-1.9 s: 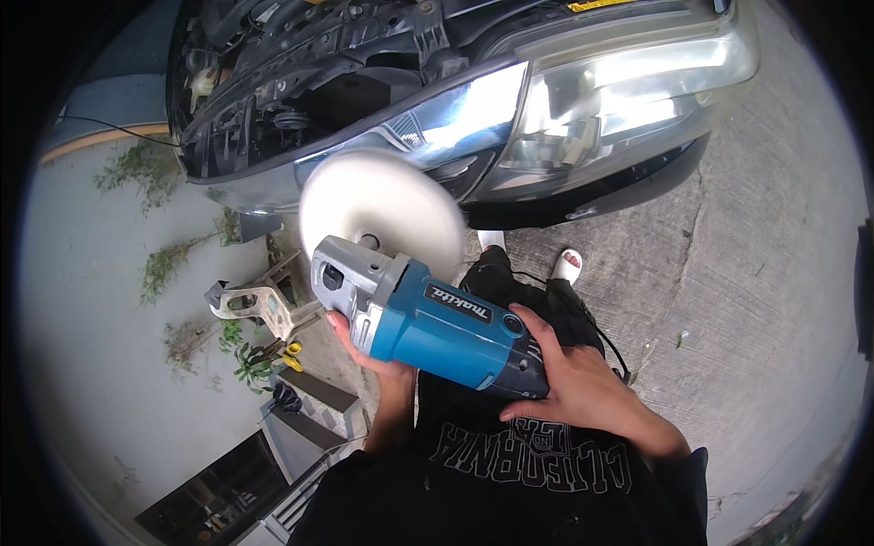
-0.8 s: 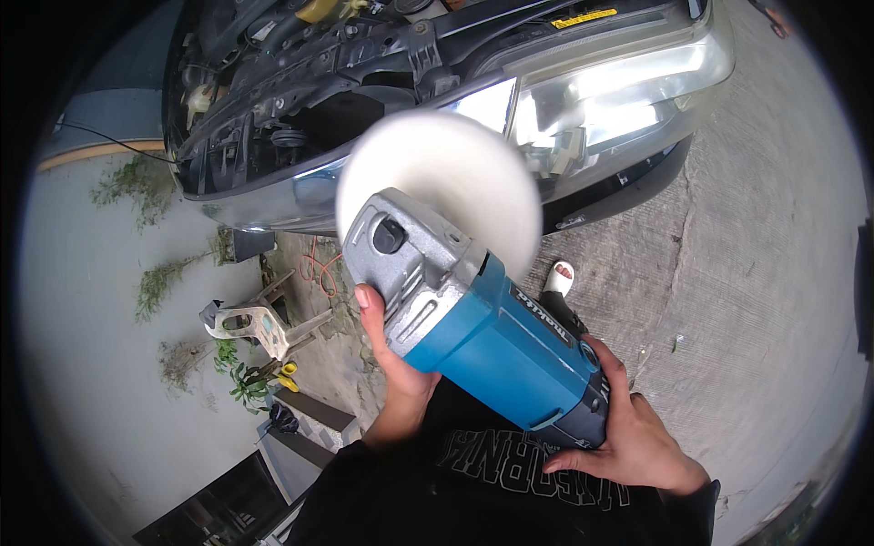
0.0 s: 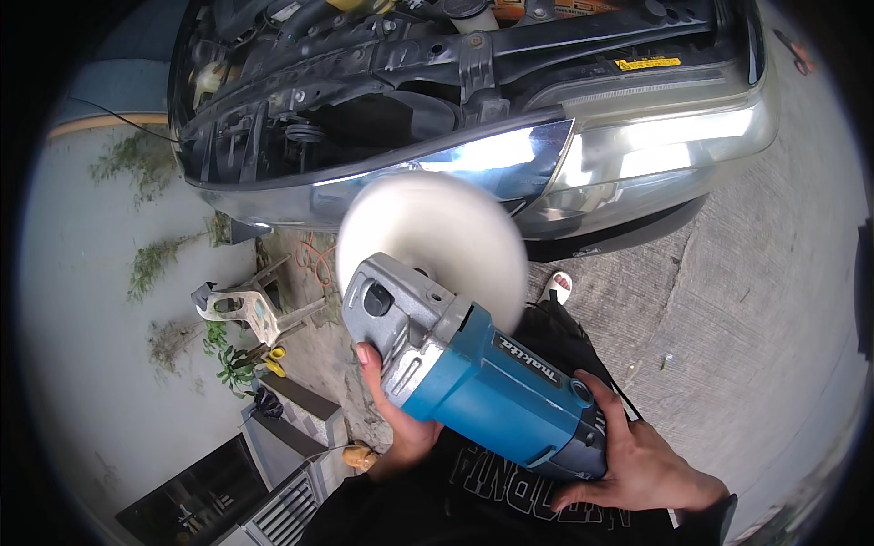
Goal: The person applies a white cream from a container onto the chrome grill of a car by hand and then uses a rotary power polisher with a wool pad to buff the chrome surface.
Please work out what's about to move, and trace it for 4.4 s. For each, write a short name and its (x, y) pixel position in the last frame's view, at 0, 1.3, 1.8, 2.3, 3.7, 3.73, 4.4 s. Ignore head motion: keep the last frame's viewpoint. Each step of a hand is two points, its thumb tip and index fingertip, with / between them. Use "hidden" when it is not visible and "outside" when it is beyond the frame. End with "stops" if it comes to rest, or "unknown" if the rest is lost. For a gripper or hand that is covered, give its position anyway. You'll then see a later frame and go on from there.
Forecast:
blue Makita rotary polisher with white pad: (447, 344) (522, 324) (389, 310) (450, 283) (413, 271) (405, 274) (430, 262)
left hand: (348, 345)/(395, 304) (443, 339)/(491, 296) (327, 330)/(337, 289) (380, 309)/(395, 254) (340, 306)/(347, 255) (331, 307)/(339, 257) (372, 294)/(369, 237)
right hand: (556, 505)/(598, 366) (594, 464)/(639, 363) (497, 373)/(487, 303) (511, 379)/(534, 306) (476, 376)/(493, 301) (474, 375)/(489, 301) (474, 374)/(506, 297)

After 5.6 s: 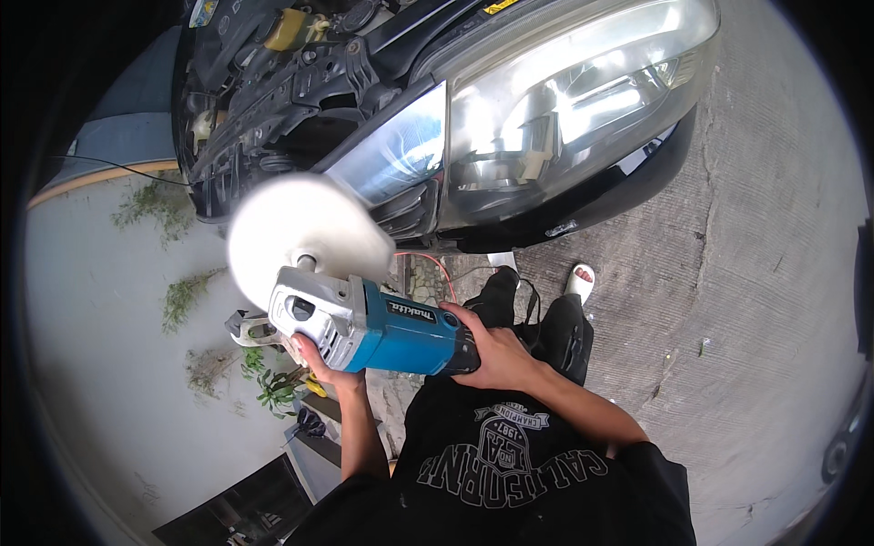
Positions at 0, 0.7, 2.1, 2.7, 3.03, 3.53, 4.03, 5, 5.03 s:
blue Makita rotary polisher with white pad: (352, 308) (387, 324) (304, 310) (258, 299) (312, 309) (328, 296) (252, 293) (261, 297) (263, 295)
left hand: (287, 338)/(297, 298) (300, 330)/(346, 288) (279, 343)/(296, 303) (250, 324)/(258, 297) (287, 339)/(300, 302) (298, 326)/(311, 296) (230, 309)/(241, 285) stops
right hand: (456, 373)/(449, 301) (484, 493)/(537, 360) (379, 405)/(373, 282) (302, 361)/(296, 279) (388, 388)/(372, 291) (410, 369)/(400, 289) (302, 336)/(290, 281) (318, 347)/(308, 288) (317, 351)/(308, 289)

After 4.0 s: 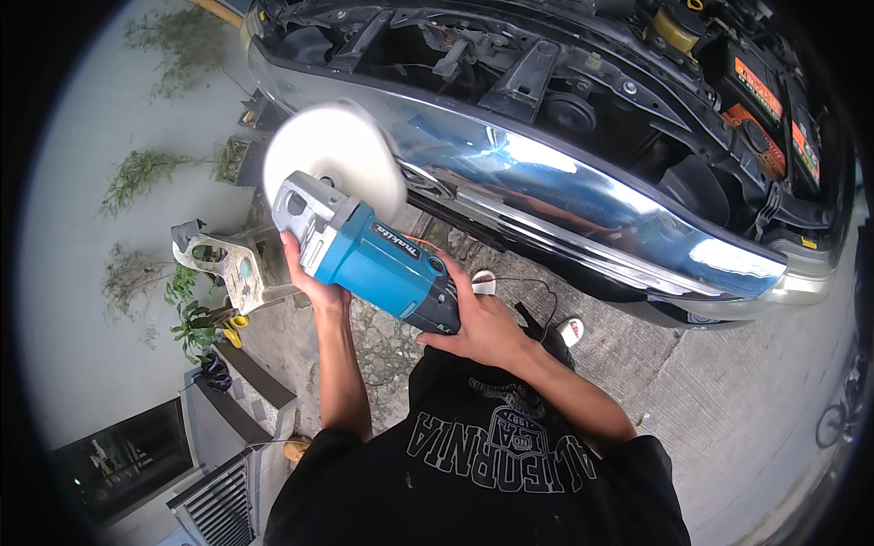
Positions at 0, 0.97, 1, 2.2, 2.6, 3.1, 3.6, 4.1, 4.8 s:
blue Makita rotary polisher with white pad: (348, 232) (376, 248) (390, 250) (270, 160) (236, 132) (237, 132) (233, 124) (248, 141) (513, 299)
left hand: (279, 237)/(310, 204) (306, 251)/(336, 218) (309, 249)/(341, 216) (231, 159)/(267, 140) (212, 131)/(236, 116) (212, 132)/(236, 116) (208, 126)/(231, 113) (218, 145)/(244, 126) (455, 284)/(499, 267)
right hand: (428, 336)/(448, 251) (457, 359)/(483, 276) (462, 367)/(492, 280) (306, 279)/(352, 186) (244, 205)/(284, 144) (249, 201)/(286, 138) (247, 194)/(282, 135) (266, 226)/(305, 156) (524, 446)/(592, 377)

